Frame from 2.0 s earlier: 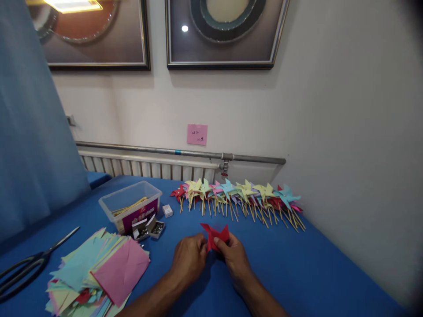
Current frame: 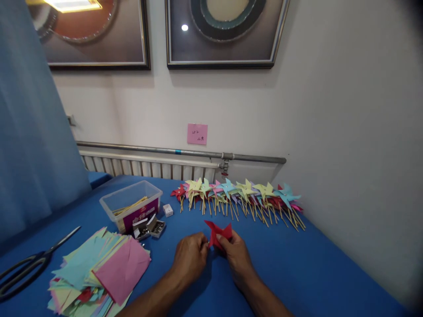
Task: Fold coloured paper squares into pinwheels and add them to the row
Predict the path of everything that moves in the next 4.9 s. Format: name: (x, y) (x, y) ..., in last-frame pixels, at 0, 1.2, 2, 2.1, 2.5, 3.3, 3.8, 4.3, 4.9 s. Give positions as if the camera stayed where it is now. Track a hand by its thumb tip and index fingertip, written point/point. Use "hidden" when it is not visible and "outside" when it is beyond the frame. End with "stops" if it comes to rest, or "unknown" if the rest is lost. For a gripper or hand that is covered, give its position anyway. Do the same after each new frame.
red paper pinwheel: (219, 234) (231, 229) (221, 215) (212, 207) (212, 190) (216, 186) stops
thin wooden stick: hidden (210, 246) (204, 235) (199, 229) (208, 211) (215, 204) stops
left hand: (204, 244)/(206, 249) (195, 253)/(199, 256) (193, 245)/(195, 248) (190, 241)/(192, 243) (205, 222)/(206, 223) (211, 222)/(212, 225) (210, 250)/(210, 252) (192, 260)/(192, 267) (124, 277)/(124, 261)

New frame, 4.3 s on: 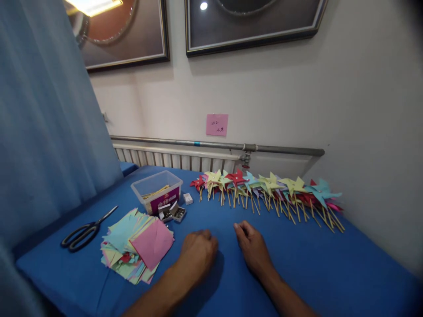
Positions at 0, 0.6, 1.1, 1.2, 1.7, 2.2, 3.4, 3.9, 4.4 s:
pink paper square: (152, 243) (157, 243) (183, 227) (206, 222) (242, 228) (235, 232) (234, 232) (236, 232) (237, 233)
left hand: (212, 247)/(212, 252) (153, 251)/(153, 238) (176, 228)/(178, 219) (197, 220)/(200, 214) (234, 231)/(233, 219) (230, 225)/(226, 222) (227, 220)/(220, 222) (222, 226)/(228, 228) (229, 226)/(231, 231)
right hand: (234, 223)/(239, 236) (234, 223)/(239, 237) (230, 225)/(230, 234) (233, 225)/(226, 230) (245, 219)/(238, 219) (239, 221)/(240, 232) (236, 223)/(229, 226) stops

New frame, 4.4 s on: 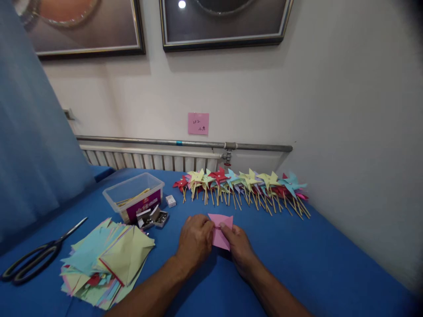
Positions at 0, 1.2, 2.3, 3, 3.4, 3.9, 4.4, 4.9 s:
pink paper square: (220, 231) (215, 231) (215, 231) (215, 231) (214, 231) (215, 234) stops
left hand: (211, 225)/(214, 229) (215, 229)/(206, 228) (215, 227)/(206, 229) (215, 228)/(206, 229) (214, 228)/(205, 230) (212, 231)/(207, 231) stops
right hand: (218, 221)/(214, 226) (212, 227)/(210, 228) (214, 226)/(211, 227) (213, 228)/(210, 225) (214, 226)/(213, 224) (219, 221)/(220, 224) (215, 223)/(216, 229) (217, 221)/(222, 236)

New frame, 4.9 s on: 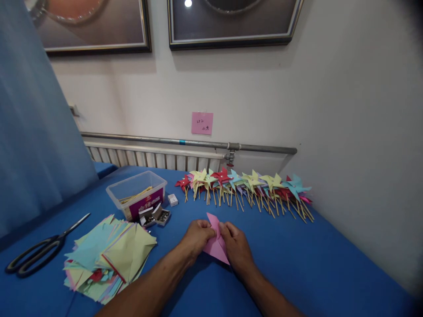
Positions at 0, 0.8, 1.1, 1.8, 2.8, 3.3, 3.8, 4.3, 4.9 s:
pink paper square: (216, 237) (216, 235) (217, 236) (213, 229) (214, 231) (214, 232) (211, 227) (211, 227) (214, 230)
left hand: (214, 234)/(211, 234) (219, 228)/(212, 231) (221, 227)/(211, 231) (214, 221)/(206, 224) (216, 225)/(209, 228) (216, 226)/(209, 229) (210, 221)/(204, 223) (211, 223)/(204, 225) (214, 224)/(207, 228)
right hand: (219, 222)/(224, 237) (217, 225)/(219, 234) (216, 225)/(219, 234) (222, 222)/(219, 212) (218, 224)/(220, 232) (218, 223)/(220, 230) (217, 225)/(219, 230) (218, 226)/(215, 226) (217, 226)/(218, 232)

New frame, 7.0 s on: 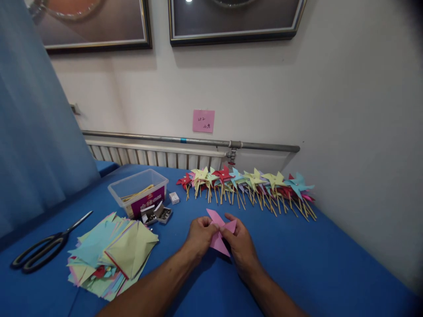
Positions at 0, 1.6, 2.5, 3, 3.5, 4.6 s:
pink paper square: (220, 231) (211, 219) (211, 219) (214, 222) (216, 225) (219, 228)
left hand: (220, 225)/(215, 229) (214, 218)/(211, 220) (213, 216)/(210, 221) (218, 222)/(217, 224) (220, 227)/(219, 227) (221, 227)/(222, 226)
right hand: (219, 225)/(224, 213) (218, 232)/(213, 229) (217, 234)/(212, 233) (220, 224)/(224, 236) (221, 229)/(224, 240) (219, 225)/(216, 224)

